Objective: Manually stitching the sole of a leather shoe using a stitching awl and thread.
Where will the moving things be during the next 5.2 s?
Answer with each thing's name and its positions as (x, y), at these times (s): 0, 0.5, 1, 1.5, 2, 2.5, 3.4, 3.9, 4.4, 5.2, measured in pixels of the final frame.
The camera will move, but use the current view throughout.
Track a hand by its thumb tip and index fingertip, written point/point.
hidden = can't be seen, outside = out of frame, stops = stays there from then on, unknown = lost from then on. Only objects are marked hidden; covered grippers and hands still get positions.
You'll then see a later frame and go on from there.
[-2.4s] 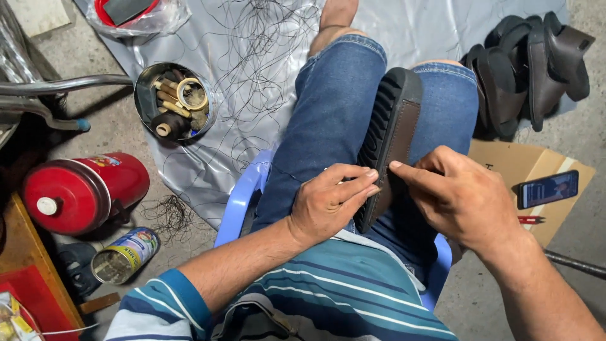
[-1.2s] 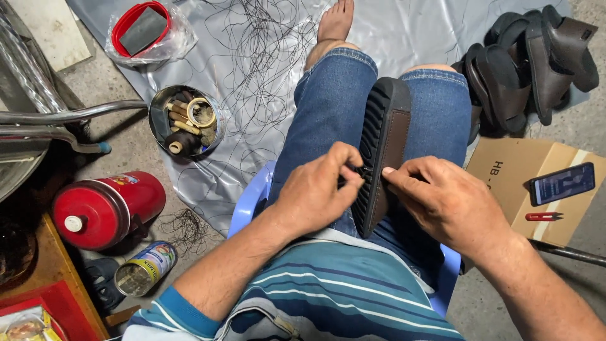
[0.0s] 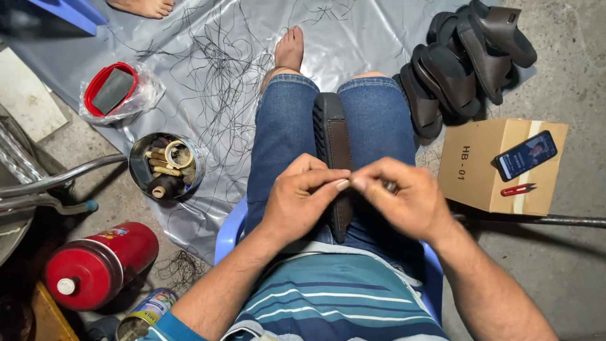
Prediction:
stitching awl: (383, 184) (364, 196) (367, 186) (371, 174) (379, 178) (359, 178) (351, 175) hidden hidden hidden
black stitching thread: (348, 178) (346, 192) (356, 193) (336, 190) (312, 185) (286, 180) hidden hidden hidden (376, 184)
left hand: (343, 182)/(348, 171) (337, 209)/(341, 204) (320, 217)/(331, 206) (310, 224)/(323, 226) (312, 196)/(327, 178) (241, 164)/(235, 152) (331, 196)/(328, 180) (332, 199)/(330, 181) (304, 215)/(312, 214) (321, 190)/(337, 156)
right hand: (354, 187)/(349, 179) (358, 200)/(366, 195) (539, 119)/(529, 115) (348, 169)/(343, 167) (355, 170)/(348, 165) (383, 191)/(354, 171) (367, 184)/(343, 166) (342, 173)/(342, 169) (362, 183)/(344, 166) (405, 188)/(372, 154)

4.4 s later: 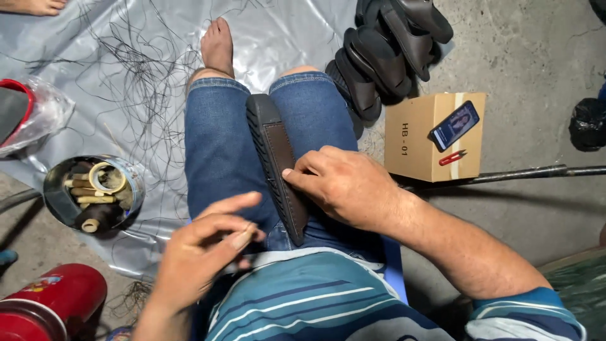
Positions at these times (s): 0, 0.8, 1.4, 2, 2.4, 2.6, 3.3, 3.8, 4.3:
brown leather sandal with black sole: (277, 166) (272, 172) (282, 168) (285, 172) (276, 174) (270, 178) (272, 172) (272, 175) (271, 170)
stitching awl: hidden hidden (306, 181) (304, 184) (307, 179) (308, 177) (313, 168) (304, 175) (287, 170)
black stitching thread: hidden (320, 184) (289, 180) (295, 177) (293, 186) (280, 195) (245, 193) (223, 192) (184, 220)
left hand: (249, 235)/(258, 231) (264, 203)/(275, 164) (281, 195)/(285, 189) (293, 220)/(299, 208) (270, 227)/(277, 219) (250, 215)/(253, 186) (258, 210)/(267, 181) (132, 189)/(135, 183) (274, 203)/(259, 181)
right hand: (306, 188)/(284, 173) (349, 183)/(311, 155) (298, 192)/(293, 180) (316, 187)/(327, 186) (392, 115)/(385, 93) (310, 179)/(304, 164) (284, 159)/(282, 157) (330, 189)/(302, 167) (314, 178)/(282, 165)

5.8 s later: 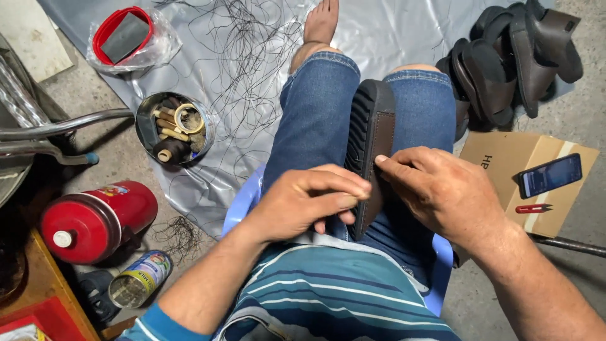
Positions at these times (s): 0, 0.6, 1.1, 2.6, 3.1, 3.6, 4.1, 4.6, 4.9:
brown leather sandal with black sole: (370, 154) (373, 162) (380, 162) (372, 170) (373, 170) (373, 165) (371, 167) (367, 166) (368, 162)
stitching awl: hidden hidden (407, 183) hidden (408, 166) (418, 170) (420, 174) (382, 168) (382, 165)
black stitching thread: hidden (408, 183) hidden (410, 166) hidden hidden hidden hidden hidden
left hand: (351, 197)/(361, 193) (351, 181)/(379, 151) (379, 175)/(386, 167) (360, 208)/(366, 201) (339, 220)/(351, 223) (357, 192)/(361, 160) (322, 181)/(340, 171) (349, 190)/(349, 159) (362, 193)/(357, 168)
right hand: (397, 184)/(379, 161) (448, 190)/(418, 154) (398, 184)/(397, 151) outside (386, 155)/(383, 151) (390, 153)/(389, 151) (399, 169)/(397, 163) (410, 187)/(381, 163) (407, 183)/(379, 160)

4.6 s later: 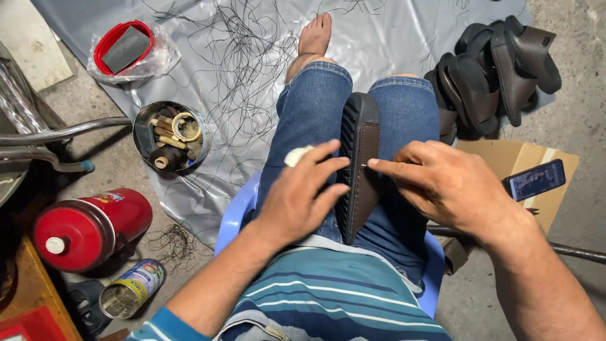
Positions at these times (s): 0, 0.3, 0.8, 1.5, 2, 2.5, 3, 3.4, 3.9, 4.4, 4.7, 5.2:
brown leather sandal with black sole: (359, 166) (360, 163) (359, 163) (355, 153) (364, 162) (361, 162) (363, 166) (370, 163) (372, 166) (374, 168) (370, 170) (369, 162)
stitching awl: (373, 168) (373, 166) hidden hidden hidden hidden hidden (416, 186) (377, 179) (386, 172) (393, 167) (404, 158)
black stitching thread: hidden hidden hidden (277, 177) (312, 171) (349, 163) (399, 182) (387, 176) (371, 168) (376, 173) (379, 176) (363, 171)
left hand: (342, 189)/(341, 159) (354, 192)/(349, 168) (353, 192)/(351, 168) (354, 190)/(350, 166) (301, 183)/(308, 181) (340, 165)/(334, 149) (334, 173)/(370, 145) (372, 173)/(380, 166) (361, 191)/(367, 183) (362, 189)/(368, 183) (345, 182)/(353, 157) (338, 242)/(348, 247)
right hand: (400, 185)/(372, 163) (397, 182)/(370, 161) (395, 184)/(369, 160) (372, 166)/(368, 157) (391, 180)/(373, 157) (388, 180)/(369, 160) (441, 183)/(408, 146) (405, 196)/(412, 135) (382, 181)/(392, 189) (572, 141)/(579, 140) (412, 181)/(423, 152) (382, 147)/(375, 140)

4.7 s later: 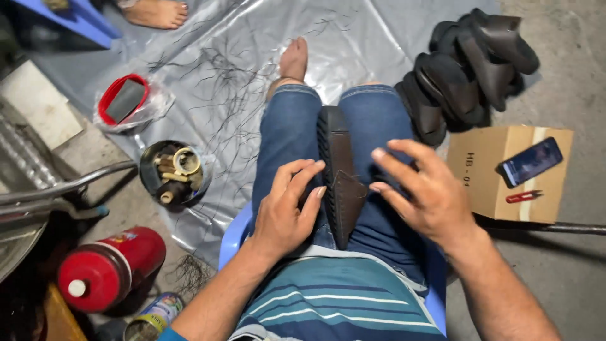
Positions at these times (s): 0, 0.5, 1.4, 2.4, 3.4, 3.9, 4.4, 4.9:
brown leather sandal with black sole: (339, 176) (335, 169) (331, 168) (330, 166) (332, 160) stops
stitching awl: (359, 170) (366, 161) (350, 167) (349, 166) hidden hidden hidden (387, 165)
black stitching thread: (348, 180) (333, 178) (307, 173) (341, 172) hidden hidden (362, 144) (358, 152)
left hand: (319, 190)/(322, 166) (301, 246)/(314, 250) (269, 164)/(264, 148) (328, 187)/(321, 168) (286, 187)/(292, 183) (320, 176)/(317, 162) (321, 175)/(339, 145) (336, 163)/(340, 156)
right hand: (381, 181)/(383, 152) (345, 153)/(337, 148) (379, 178)/(348, 159) (370, 173)/(338, 158) (352, 173)/(338, 155) (356, 171)/(342, 154) (419, 160)/(382, 128) (368, 182)/(357, 133)

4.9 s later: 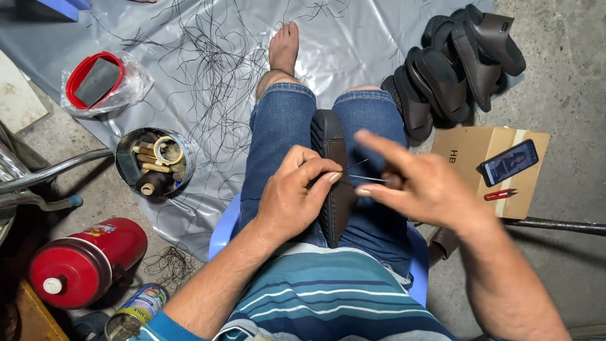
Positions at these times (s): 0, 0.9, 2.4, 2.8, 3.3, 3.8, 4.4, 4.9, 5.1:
stitching awl: (384, 180) hidden hidden (342, 167) (335, 164) (328, 162) (355, 161) (379, 160) (389, 160)
black stitching thread: (356, 166) (341, 186) (309, 173) (310, 173) (311, 173) (312, 174) (343, 179) (369, 184) hidden
left hand: (334, 176)/(338, 169) (309, 191)/(313, 170) (292, 175)/(286, 152) (328, 192)/(318, 173) (326, 193)/(319, 174) (296, 188)/(302, 177) (311, 177)/(317, 160) (342, 184)/(340, 146) (344, 171)/(349, 158)
right hand: (364, 195)/(356, 145) (392, 162)/(387, 138) (368, 181)/(339, 161) (367, 178)/(338, 161) (352, 173)/(334, 159) (347, 172)/(336, 161) (354, 174)/(333, 158) (417, 171)/(383, 138) (398, 180)/(379, 133)

